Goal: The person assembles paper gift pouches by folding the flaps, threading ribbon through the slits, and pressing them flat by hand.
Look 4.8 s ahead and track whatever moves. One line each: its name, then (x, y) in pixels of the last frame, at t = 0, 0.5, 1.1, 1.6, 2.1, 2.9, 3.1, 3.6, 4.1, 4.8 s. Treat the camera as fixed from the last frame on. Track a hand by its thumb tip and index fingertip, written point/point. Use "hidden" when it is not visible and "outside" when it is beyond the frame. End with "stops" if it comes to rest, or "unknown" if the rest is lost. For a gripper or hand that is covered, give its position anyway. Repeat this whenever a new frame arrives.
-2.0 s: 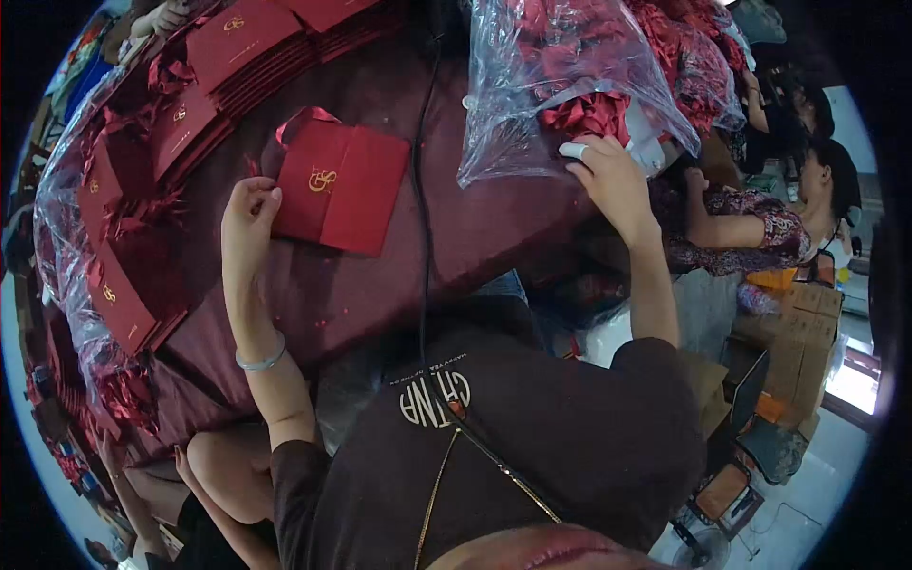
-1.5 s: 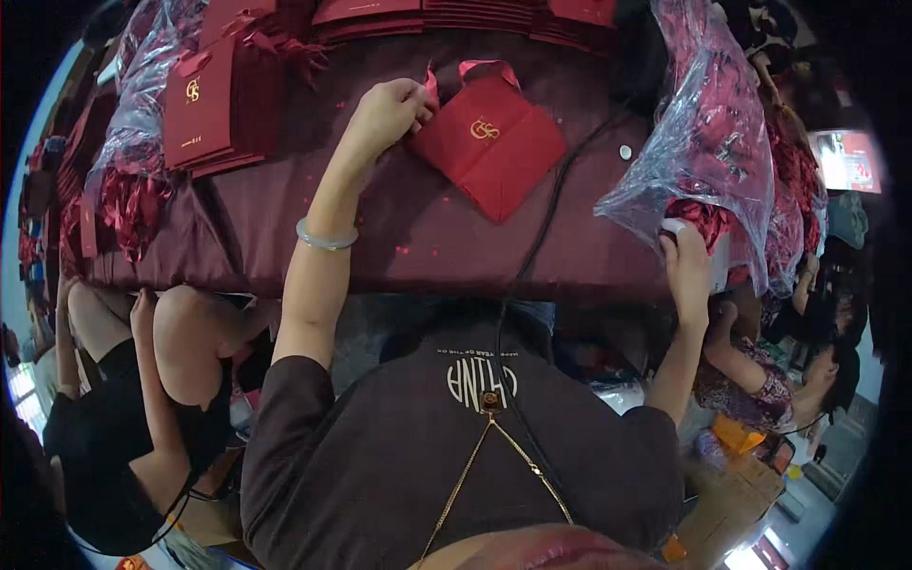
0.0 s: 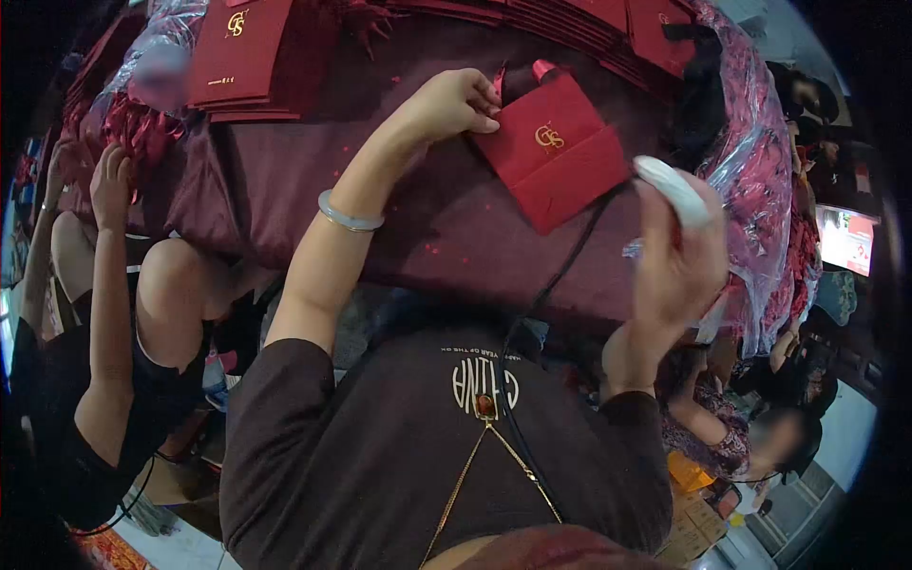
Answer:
red paper gift bag with gold logo: (553, 151) (540, 157) (545, 154) (542, 155) (549, 147) (558, 135) stops
red satin ribbon: (622, 185) (621, 240) (621, 239) (619, 245) (621, 245) (632, 242) (626, 243) (615, 237) (618, 230) (562, 156)
left hand: (492, 128)/(495, 106) (496, 132)/(508, 109) (497, 135)/(508, 117) (497, 135)/(507, 118) (504, 136)/(517, 118) (511, 126)/(521, 112) (516, 131)/(525, 112) stops
right hand: (645, 188)/(657, 167) (536, 132)/(540, 123) (527, 137)/(531, 130) (527, 138)/(532, 133) (527, 135)/(534, 134) (561, 135)/(572, 121) (546, 133)/(558, 126) (535, 137)/(541, 127) (545, 129)/(552, 122) (542, 138)/(544, 131)

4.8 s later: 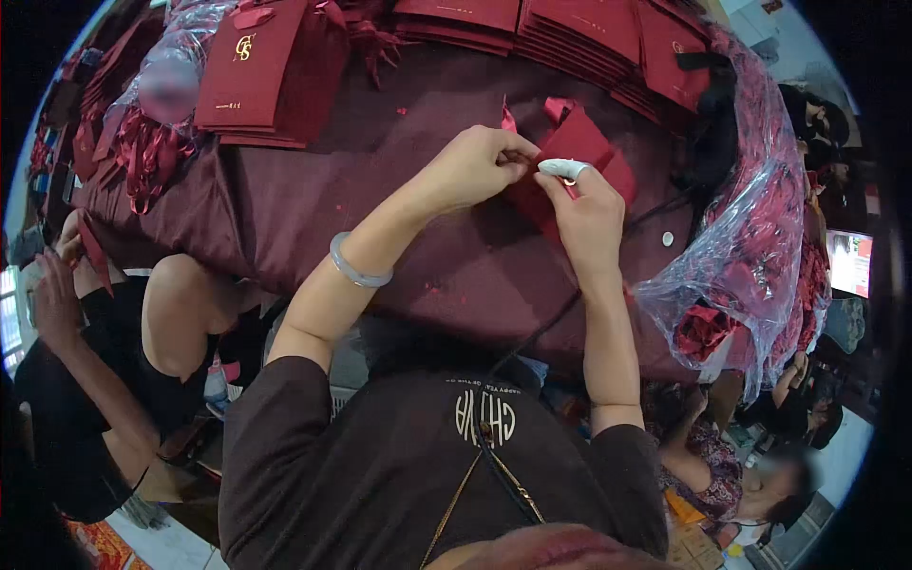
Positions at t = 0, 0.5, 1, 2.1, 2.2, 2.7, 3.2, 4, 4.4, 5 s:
red paper gift bag with gold logo: (569, 174) (578, 173) (580, 185) (578, 219) (583, 219) (584, 219) (567, 208) (557, 189) stops
red satin ribbon: (567, 197) (573, 204) (568, 190) (550, 184) (553, 178) (533, 167) (519, 186) (575, 176) (583, 182) (571, 197)
left hand: (519, 174)/(536, 155) (524, 174)/(546, 156) (541, 176)/(540, 151) (519, 148)/(506, 137) (519, 145)/(517, 141) (476, 108)/(486, 106) (431, 114)/(431, 99) (532, 154)/(531, 142) (531, 151)/(533, 139) (520, 148)/(529, 138)
right hand: (547, 178)/(550, 170) (555, 188)/(560, 177) (575, 192)/(562, 145) (587, 202)/(593, 148) (588, 195)/(596, 147) (580, 191)/(590, 137) (591, 190)/(593, 162) (615, 183)/(617, 150) (687, 190)/(686, 165) (654, 169)/(656, 151)

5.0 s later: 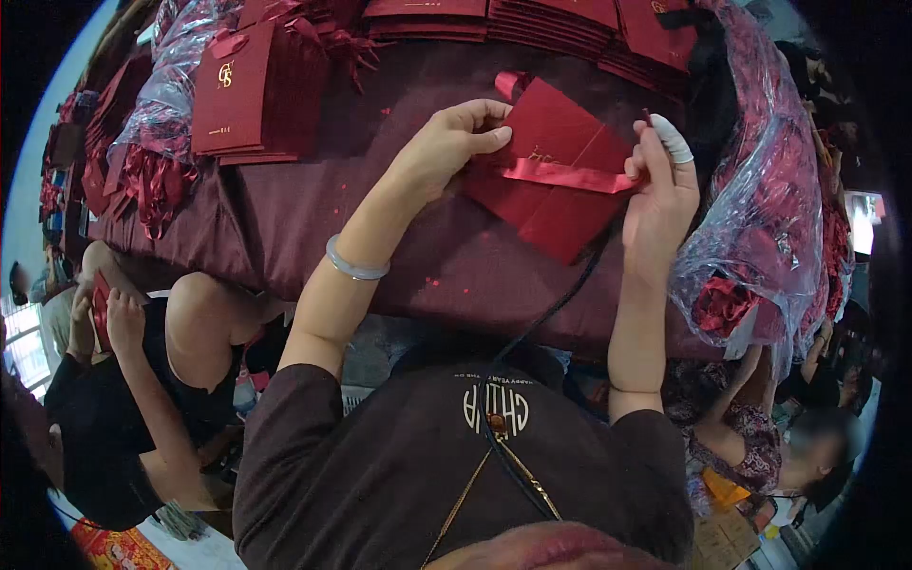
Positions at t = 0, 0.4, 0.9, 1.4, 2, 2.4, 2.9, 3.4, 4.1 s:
red paper gift bag with gold logo: (549, 171) (541, 189) (541, 188) (544, 187) (541, 194) (542, 194) (550, 184) (522, 169) (539, 180)
red satin ribbon: (567, 175) (547, 185) (547, 187) (551, 185) (536, 188) (545, 199) (578, 179) (522, 191) (563, 189)
left hand: (508, 131)/(518, 120) (523, 142)/(534, 135) (522, 146)/(538, 135) (519, 142)/(528, 127) (525, 151)/(528, 122) (523, 143)/(536, 127) (514, 137)/(516, 118) (493, 126)/(499, 112) (526, 142)/(525, 132)
right hand: (651, 135)/(651, 116) (570, 142)/(570, 133) (572, 139)/(573, 129) (573, 143)/(574, 133) (559, 138)/(560, 133) (557, 134)/(565, 129) (564, 197)/(603, 101) (495, 232)/(566, 105) (534, 180)/(572, 136)

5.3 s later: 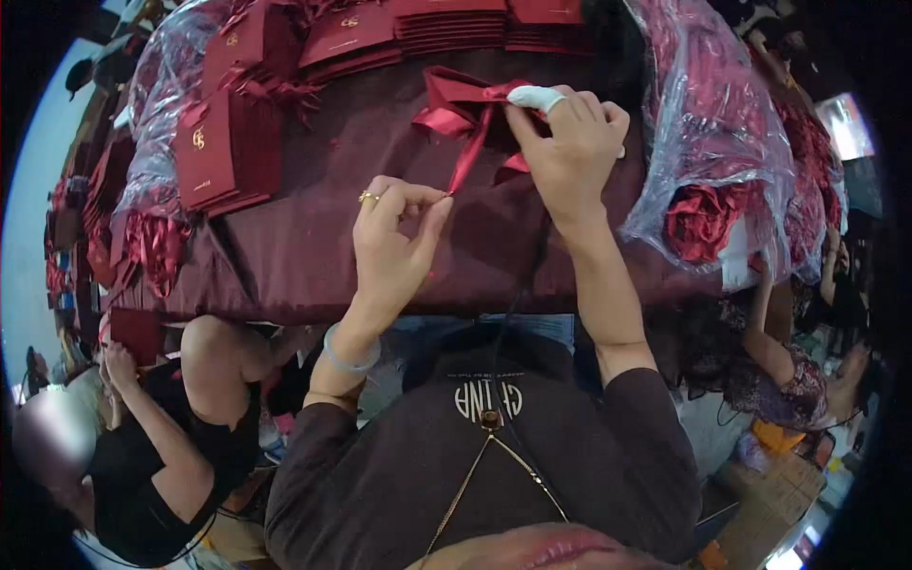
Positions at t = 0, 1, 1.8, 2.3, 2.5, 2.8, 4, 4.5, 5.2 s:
red paper gift bag with gold logo: (492, 125) (486, 128) (486, 141) (484, 148) (488, 149) (479, 149) (456, 155) (480, 147) (476, 241)
red satin ribbon: (479, 140) (475, 127) (471, 129) (461, 144) (480, 191) (466, 181) (427, 159) (466, 83) (439, 230)
left hand: (442, 204)/(432, 201) (505, 189)/(493, 171) (472, 191)/(467, 173) (507, 198)/(501, 197) (474, 213)/(466, 211) (453, 187)/(442, 187) (399, 151)/(418, 174) (339, 65)/(339, 61) (367, 68)/(382, 96)
right hand: (513, 105)/(527, 104) (498, 120)/(511, 107) (487, 124)/(502, 113) (481, 136)/(492, 129) (482, 137)/(492, 131) (471, 144)/(477, 131) (498, 179)/(470, 115) (504, 115)/(497, 109) (483, 230)/(465, 204)

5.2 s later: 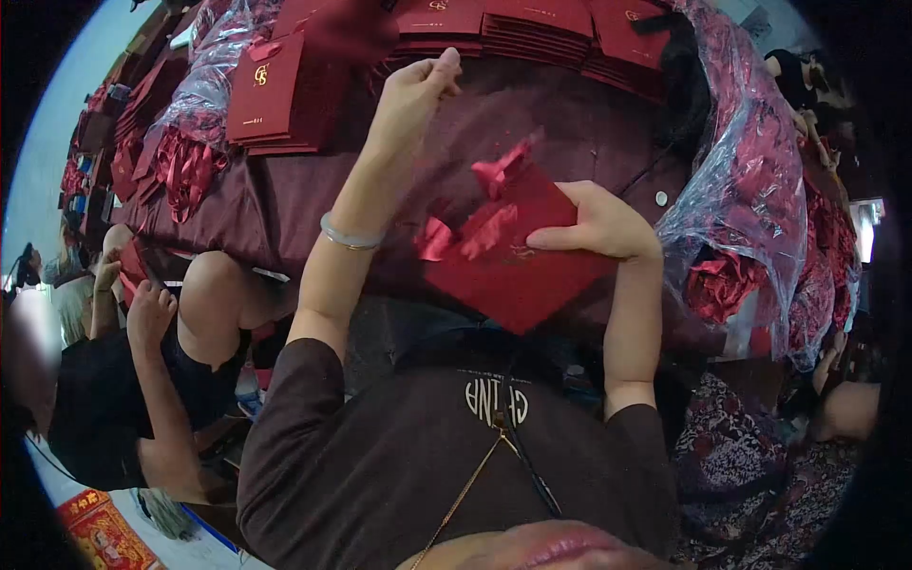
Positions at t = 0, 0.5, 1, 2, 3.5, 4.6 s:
red paper gift bag with gold logo: (519, 248) (514, 169) (228, 64) (259, 83) (265, 69) (265, 69)
red satin ribbon: (487, 228) (506, 103) (408, 67) (252, 46) hidden (269, 33)
left hand: (460, 54)/(464, 84) (418, 171)/(417, 153) (181, 85)/(185, 67) (261, 91)/(194, 138) (283, 52)/(277, 36) outside
right hand: (530, 239)/(517, 210) (556, 136)/(541, 130) (550, 137)/(537, 125) (547, 141)/(532, 132) (570, 317)/(558, 281) (762, 303)/(761, 312)

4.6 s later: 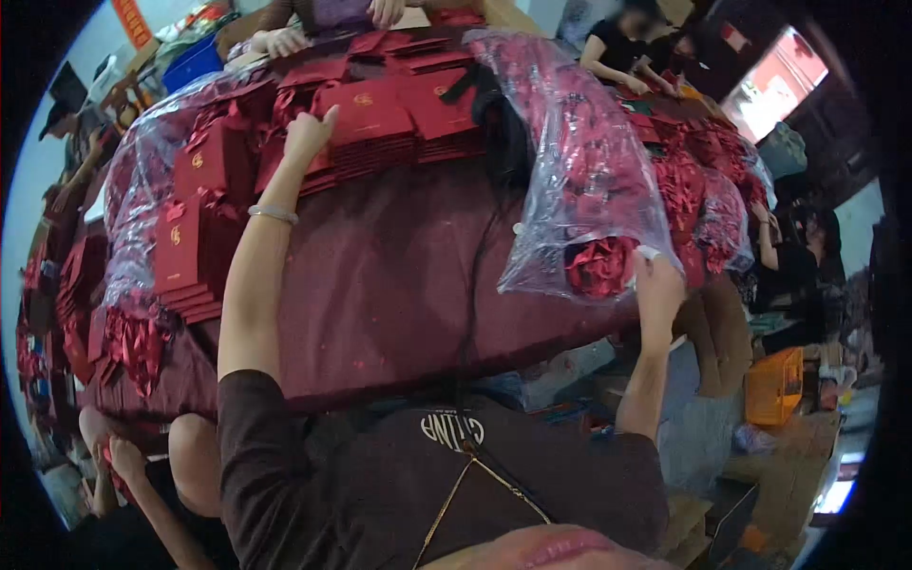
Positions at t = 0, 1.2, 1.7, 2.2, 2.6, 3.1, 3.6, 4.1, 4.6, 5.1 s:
red paper gift bag with gold logo: (289, 154) (289, 164) (284, 214) (369, 265) (366, 259) (362, 250) (363, 255) (365, 258) (360, 254) (369, 249)
flat red paper gift bags: hidden hidden (286, 220) (363, 270) stops
red satin ribbon: hidden (603, 260) (655, 238) (671, 196) (485, 260) (397, 313) (395, 303) (392, 300) (396, 295) (401, 298)
left hand: (341, 109)/(308, 125) (276, 166)/(255, 172) (250, 220)/(246, 212) (311, 241)/(278, 224) (346, 264)/(322, 224) (348, 254)/(320, 237) (335, 245)/(334, 234) (336, 247)/(332, 240) (332, 259)/(328, 239) (339, 265)/(323, 249)
right hand: (641, 253)/(647, 259) (603, 281)/(612, 273) (697, 268)/(701, 253) (751, 179)/(737, 148) (554, 133)/(502, 124) (358, 257)/(356, 246) (361, 254)/(363, 245) (362, 247)/(363, 237) (354, 247)/(356, 238) (347, 248)/(349, 241)

